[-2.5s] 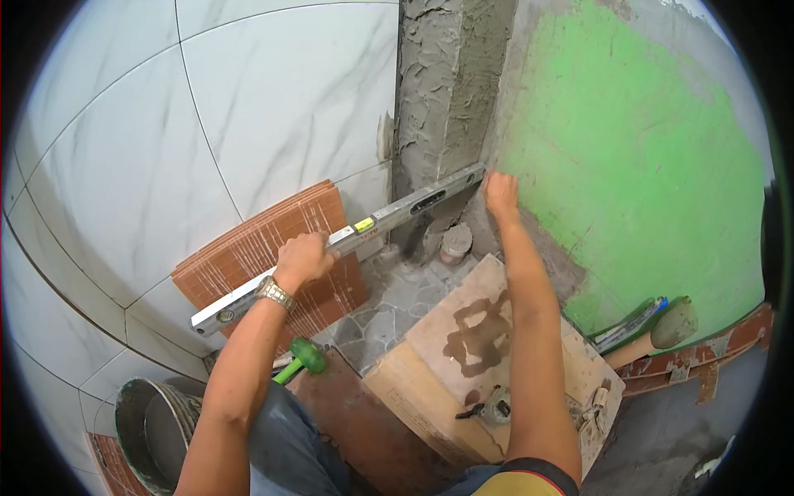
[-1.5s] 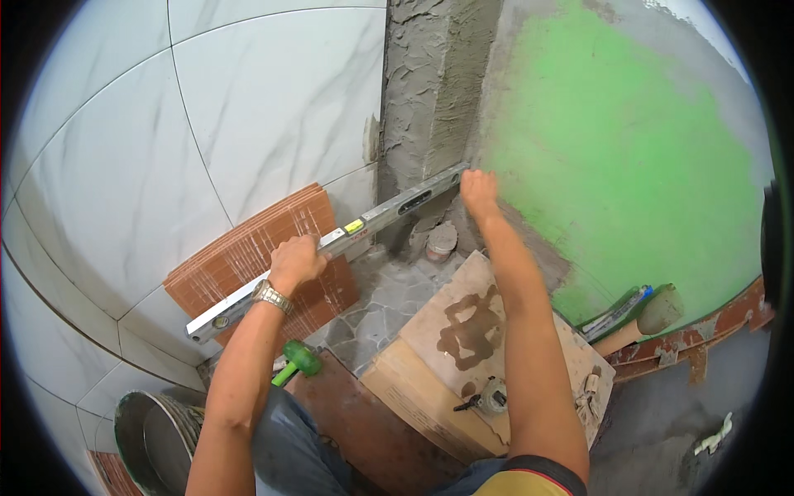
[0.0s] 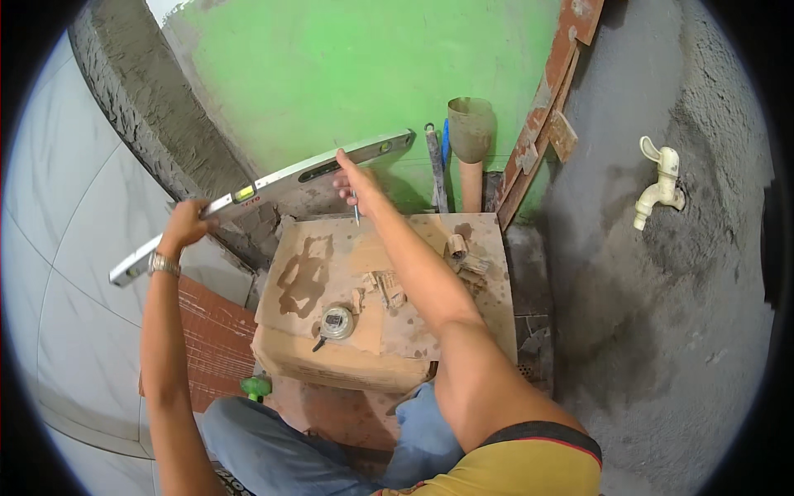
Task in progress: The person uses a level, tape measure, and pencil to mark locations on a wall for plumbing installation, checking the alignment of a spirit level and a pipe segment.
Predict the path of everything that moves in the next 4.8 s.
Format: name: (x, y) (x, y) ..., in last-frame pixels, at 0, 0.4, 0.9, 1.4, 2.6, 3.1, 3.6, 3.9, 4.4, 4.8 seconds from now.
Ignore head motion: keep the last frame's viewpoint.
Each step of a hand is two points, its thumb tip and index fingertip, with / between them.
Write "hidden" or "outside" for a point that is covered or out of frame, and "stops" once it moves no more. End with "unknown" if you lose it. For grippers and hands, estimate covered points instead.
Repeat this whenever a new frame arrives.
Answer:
silver spirit level: (248, 198) (282, 180) (315, 179) (316, 169) (227, 141) (211, 142) (217, 135) (228, 127) (226, 127) (221, 134)
blue pencil: (356, 211) (393, 210) (419, 203) (400, 199) hidden hidden hidden hidden hidden hidden
grey metal chisel: (437, 167) (437, 167) (437, 167) (437, 167) (447, 165) (438, 163) (438, 161) (428, 167) (394, 175) (394, 175)
red-brown wooden planks: (546, 105) (546, 105) (546, 105) (546, 105) (546, 105) (546, 105) (546, 105) (546, 105) (560, 91) (561, 98)
left hand: (214, 225)/(211, 212) (249, 196)/(243, 184) (289, 190)/(284, 176) (286, 177)/(285, 165) (209, 130)/(217, 131) (195, 130)/(198, 132) (198, 126)/(207, 125) (209, 118)/(217, 117) (207, 120)/(213, 119) (203, 126)/(211, 125)
right hand: (339, 153)/(336, 173) (388, 148)/(388, 165) (401, 155)/(411, 176) (407, 146)/(408, 159) (441, 187)/(452, 197) (436, 180)/(448, 193) (433, 173)/(437, 187) (435, 189)/(442, 199) (521, 186)/(545, 197) (527, 185)/(548, 194)

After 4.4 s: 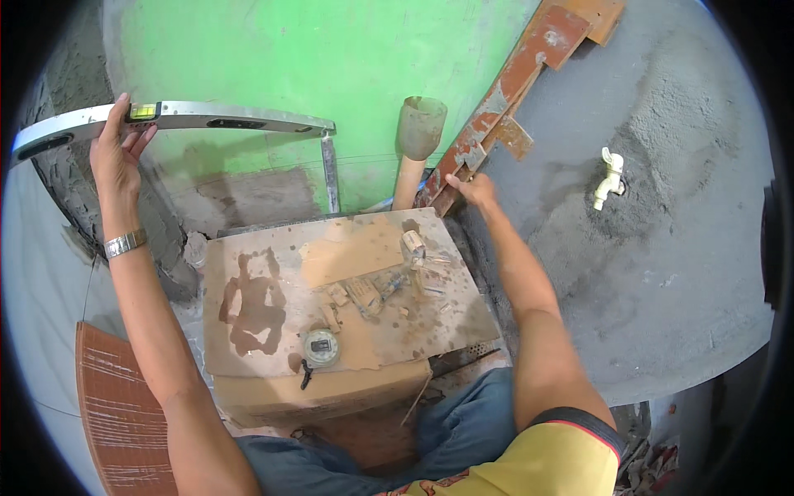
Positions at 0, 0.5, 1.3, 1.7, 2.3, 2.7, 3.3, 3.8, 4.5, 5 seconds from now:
silver spirit level: (146, 115) (139, 125) (139, 110) (101, 125) (89, 131) (112, 153) (105, 141) (237, 129) (269, 145) (290, 173)
blue pencil: hidden hidden hidden (317, 192) (391, 182) (381, 167) (282, 178) (370, 385) (447, 361) hidden
blue-handled tool: (382, 166) (382, 166) (382, 166) (382, 166) (378, 194) (361, 188) (191, 229) hidden hidden hidden
red-brown wooden planks: (506, 99) (501, 104) (509, 115) stops
left hand: (126, 101)/(129, 104) (120, 110)/(126, 112) (119, 97)/(125, 98) (79, 118)/(86, 110) (60, 146)/(70, 132) (75, 130)/(80, 127) (81, 118)/(93, 117) (190, 101)/(194, 103) (273, 131)/(268, 142) (280, 160)/(285, 172)
right hand: (447, 180)/(466, 189) (448, 179)/(466, 186) (330, 194)/(349, 179) (278, 209)/(283, 196) (368, 206)/(369, 205) (367, 198)/(369, 198) (286, 226)/(286, 226) outside (387, 417)/(391, 406) (389, 399)/(393, 384)

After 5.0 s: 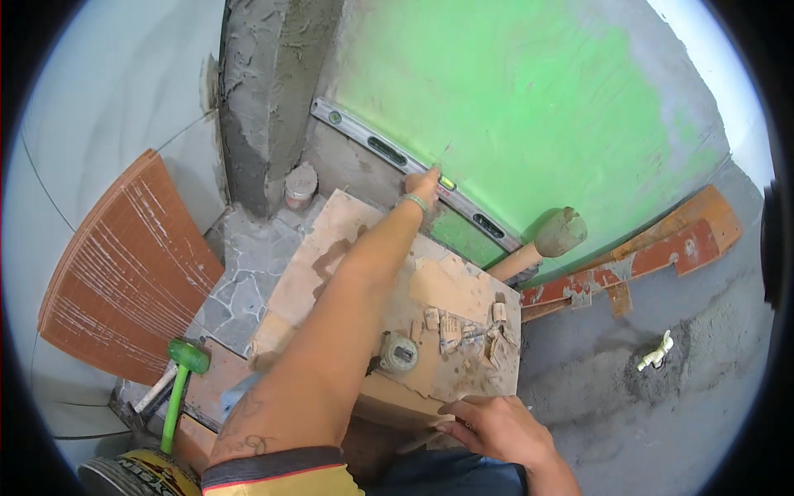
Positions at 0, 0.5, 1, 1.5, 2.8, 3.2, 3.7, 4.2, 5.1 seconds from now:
silver spirit level: (439, 186) (446, 179) (455, 173) stops
left hand: (441, 170)/(434, 181) (438, 161)/(422, 173) (449, 156)/(432, 167) (446, 154)/(429, 167) (444, 153)/(427, 165) (443, 153)/(428, 166) (443, 154)/(434, 166) (442, 151)/(431, 164) (443, 150)/(437, 161)
right hand: (450, 428)/(456, 418) (460, 402)/(461, 389) (464, 395)/(460, 386) (464, 393)/(458, 383) (457, 391)/(454, 381) (455, 391)/(454, 381) (456, 388)/(455, 380) (458, 388)/(457, 379) (466, 391)/(457, 377)

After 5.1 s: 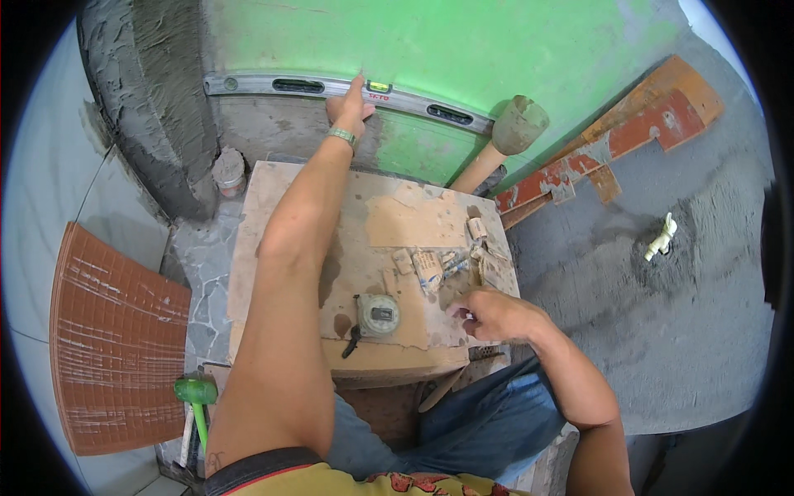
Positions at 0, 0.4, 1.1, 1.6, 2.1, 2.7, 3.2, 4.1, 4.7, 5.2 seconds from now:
silver spirit level: (376, 94) (361, 93) (371, 92) (380, 91) (347, 83) (325, 82) (348, 87) (382, 95) stops
blue pencil: hidden hidden (504, 273) (478, 203) (234, 74) (227, 73) (277, 73) (386, 87) (417, 95) (517, 77)
left hand: (360, 77)/(359, 91) (345, 77)/(344, 88) (359, 79)/(353, 89) (361, 82)/(345, 97) (377, 76)/(366, 84) (376, 78)/(370, 86) (369, 80)/(364, 86) (362, 85)/(350, 98) stops
right hand: (469, 328)/(454, 315) (457, 332)/(444, 314) (521, 254)/(504, 276) (480, 198)/(473, 193) (259, 78)/(247, 70) (237, 78)/(232, 76) (287, 78)/(288, 77) (400, 88)/(396, 88) (443, 106)/(430, 97) (532, 95)/(534, 94)

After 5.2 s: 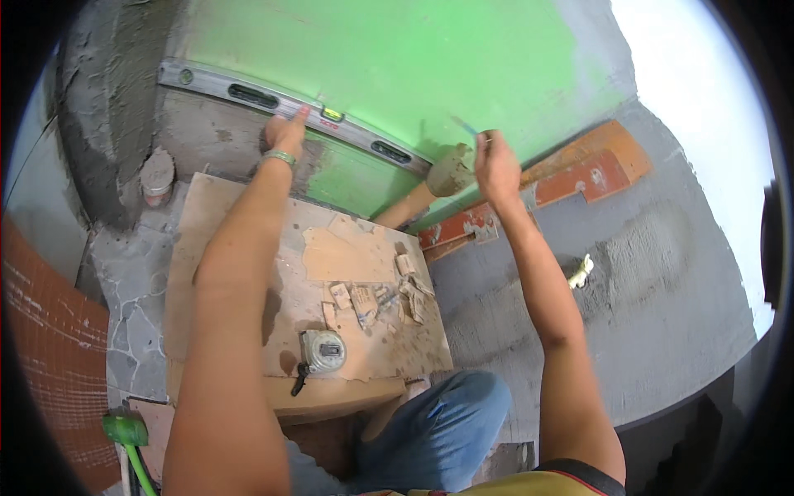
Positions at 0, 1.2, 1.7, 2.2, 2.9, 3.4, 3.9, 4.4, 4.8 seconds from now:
silver spirit level: (329, 122) (336, 120) (329, 121) (335, 121) (296, 110) (293, 109) (301, 113) (354, 134) (372, 151)
blue pencil: (469, 129) hidden hidden (385, 128) (477, 176) (460, 183) (492, 181) (447, 186) (436, 209)
left hand: (306, 110)/(292, 121) (310, 108)/(293, 120) (309, 107)/(296, 120) (317, 109)/(299, 123) (285, 102)/(282, 109) (284, 96)/(274, 109) (282, 101)/(282, 101) (331, 107)/(325, 114) (359, 129)/(350, 138)
right hand: (479, 147)/(480, 146) (446, 154)/(446, 156) (409, 142)/(408, 144) (410, 141)/(409, 141) (484, 186)/(481, 183) (462, 187)/(460, 187) (494, 183)/(494, 182) (464, 169)/(461, 173) (440, 205)/(437, 213)

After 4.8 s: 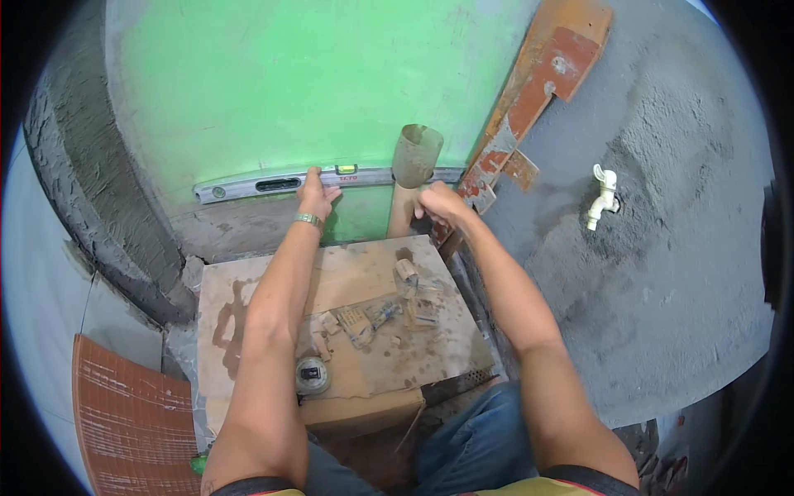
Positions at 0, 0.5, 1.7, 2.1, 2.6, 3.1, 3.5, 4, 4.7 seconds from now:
blue pencil: (420, 199) (439, 219) (445, 190) (444, 190) (444, 188) (435, 195) stops
left hand: (319, 166)/(323, 175) (318, 164)/(319, 170) (263, 171)/(268, 181) stops
right hand: (419, 195)/(421, 203) (444, 170)/(436, 183) (442, 151)/(440, 158) (442, 149)/(439, 156) (442, 148)/(439, 153) (435, 150)/(432, 161) (435, 149)/(431, 162) (435, 152)/(431, 164) (432, 155)/(430, 167)

